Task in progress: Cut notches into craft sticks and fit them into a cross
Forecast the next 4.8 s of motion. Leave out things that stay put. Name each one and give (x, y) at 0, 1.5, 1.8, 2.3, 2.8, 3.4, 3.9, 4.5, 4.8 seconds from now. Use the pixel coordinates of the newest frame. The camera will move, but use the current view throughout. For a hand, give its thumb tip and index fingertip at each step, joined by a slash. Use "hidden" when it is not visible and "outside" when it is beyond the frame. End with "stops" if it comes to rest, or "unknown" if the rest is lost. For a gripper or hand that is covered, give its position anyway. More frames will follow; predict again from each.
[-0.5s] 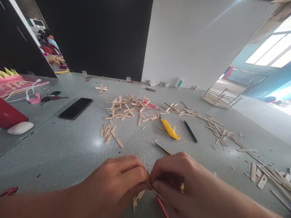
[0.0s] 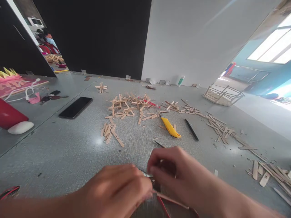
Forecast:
notched wooden craft stick with pen marks: hidden (149, 169) (142, 155) (142, 147) (147, 155) (145, 167) stops
scissors with red and yellow handles: (156, 184) (156, 184) (156, 184) (209, 169) (216, 164) (224, 158) stops
slim yellow craft knife: (161, 146) (161, 146) (161, 146) (161, 146) (189, 132) (168, 158) (168, 168) stops
right hand: (153, 172)/(153, 182) (152, 155)/(159, 184) (146, 168)/(149, 167) (211, 171)/(207, 170) (203, 142)/(197, 139) (179, 168)/(172, 162) (172, 179)/(159, 164) stops

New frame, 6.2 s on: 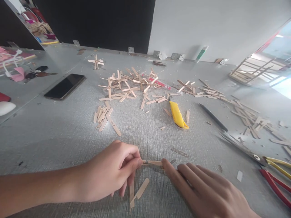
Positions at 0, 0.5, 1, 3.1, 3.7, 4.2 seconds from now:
notched wooden craft stick with pen marks: (147, 162) (147, 162) (147, 160) (152, 157) (150, 156) (143, 152)
slim yellow craft knife: (182, 177) (181, 177) (174, 174) (183, 167) (182, 149) (176, 179)
left hand: (145, 160)/(136, 177) (144, 160)/(136, 176) (146, 161)/(137, 176) (146, 158)/(144, 175) (146, 158)/(139, 180) (142, 155)/(135, 170)
right hand: (185, 188)/(166, 163) (185, 189)/(166, 162) (183, 183)/(165, 164) (191, 154)/(179, 152) (187, 155)/(182, 158) (168, 177)/(159, 165)

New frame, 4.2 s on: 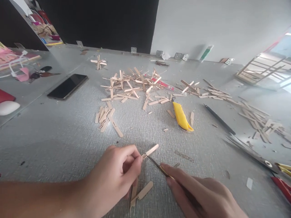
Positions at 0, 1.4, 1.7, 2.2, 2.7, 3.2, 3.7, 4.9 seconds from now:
slim yellow craft knife: (180, 185) (170, 175) (167, 176) (165, 176) (159, 172) (168, 174) (185, 195) (158, 173)
left hand: (144, 158)/(137, 173) (144, 160)/(139, 177) (145, 160)/(138, 176) (144, 162)/(138, 177) (140, 161)/(135, 176) (141, 164)/(137, 177) (141, 164)/(139, 178) (146, 163)/(139, 175)
right hand: (172, 183)/(162, 169) (180, 187)/(165, 167) (177, 185)/(162, 167) (177, 192)/(163, 168) (174, 187)/(161, 180) (183, 187)/(162, 172) (178, 190)/(163, 168) (176, 206)/(171, 177)

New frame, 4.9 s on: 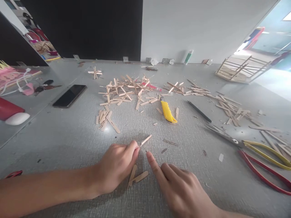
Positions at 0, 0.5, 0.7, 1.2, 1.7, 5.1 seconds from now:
notched wooden craft stick with pen marks: (141, 145) (142, 144) (142, 143) (143, 143) (145, 145) (140, 159)
slim yellow craft knife: (147, 154) (146, 148) (148, 150) (145, 147) (150, 153) hidden
left hand: (139, 149)/(135, 160) (137, 150)/(135, 161) (138, 150)/(136, 161) (138, 152)/(135, 162) (137, 152)/(136, 163) (138, 157)/(124, 173)
right hand: (163, 177)/(154, 152) (161, 166)/(147, 149) (163, 169)/(148, 151) (161, 167)/(147, 150) (164, 170)/(150, 152) unknown

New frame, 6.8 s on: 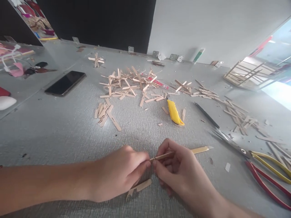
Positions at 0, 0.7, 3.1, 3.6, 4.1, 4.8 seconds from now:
notched wooden craft stick with pen marks: (154, 159) (153, 158) hidden (149, 148) (150, 150) (153, 152)
scissors with red and yellow handles: (245, 153) (245, 153) hidden hidden hidden (192, 131)
left hand: (149, 162)/(136, 177) (142, 166)/(143, 182) unknown
right hand: (152, 163)/(159, 161) (151, 169)/(154, 168) unknown

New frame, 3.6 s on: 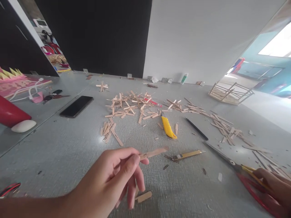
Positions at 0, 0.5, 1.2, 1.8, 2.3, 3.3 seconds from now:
notched wooden craft stick with pen marks: (145, 156) (145, 157) (146, 157) (144, 174) (140, 166) (147, 169)
scissors with red and yellow handles: hidden hidden (180, 143) (173, 145) (174, 152) (182, 155)
left hand: (142, 158)/(143, 179) (140, 154)/(139, 161) (150, 168)/(139, 170) (147, 181)/(155, 177) (138, 164)/(148, 171) (143, 172)/(145, 179)

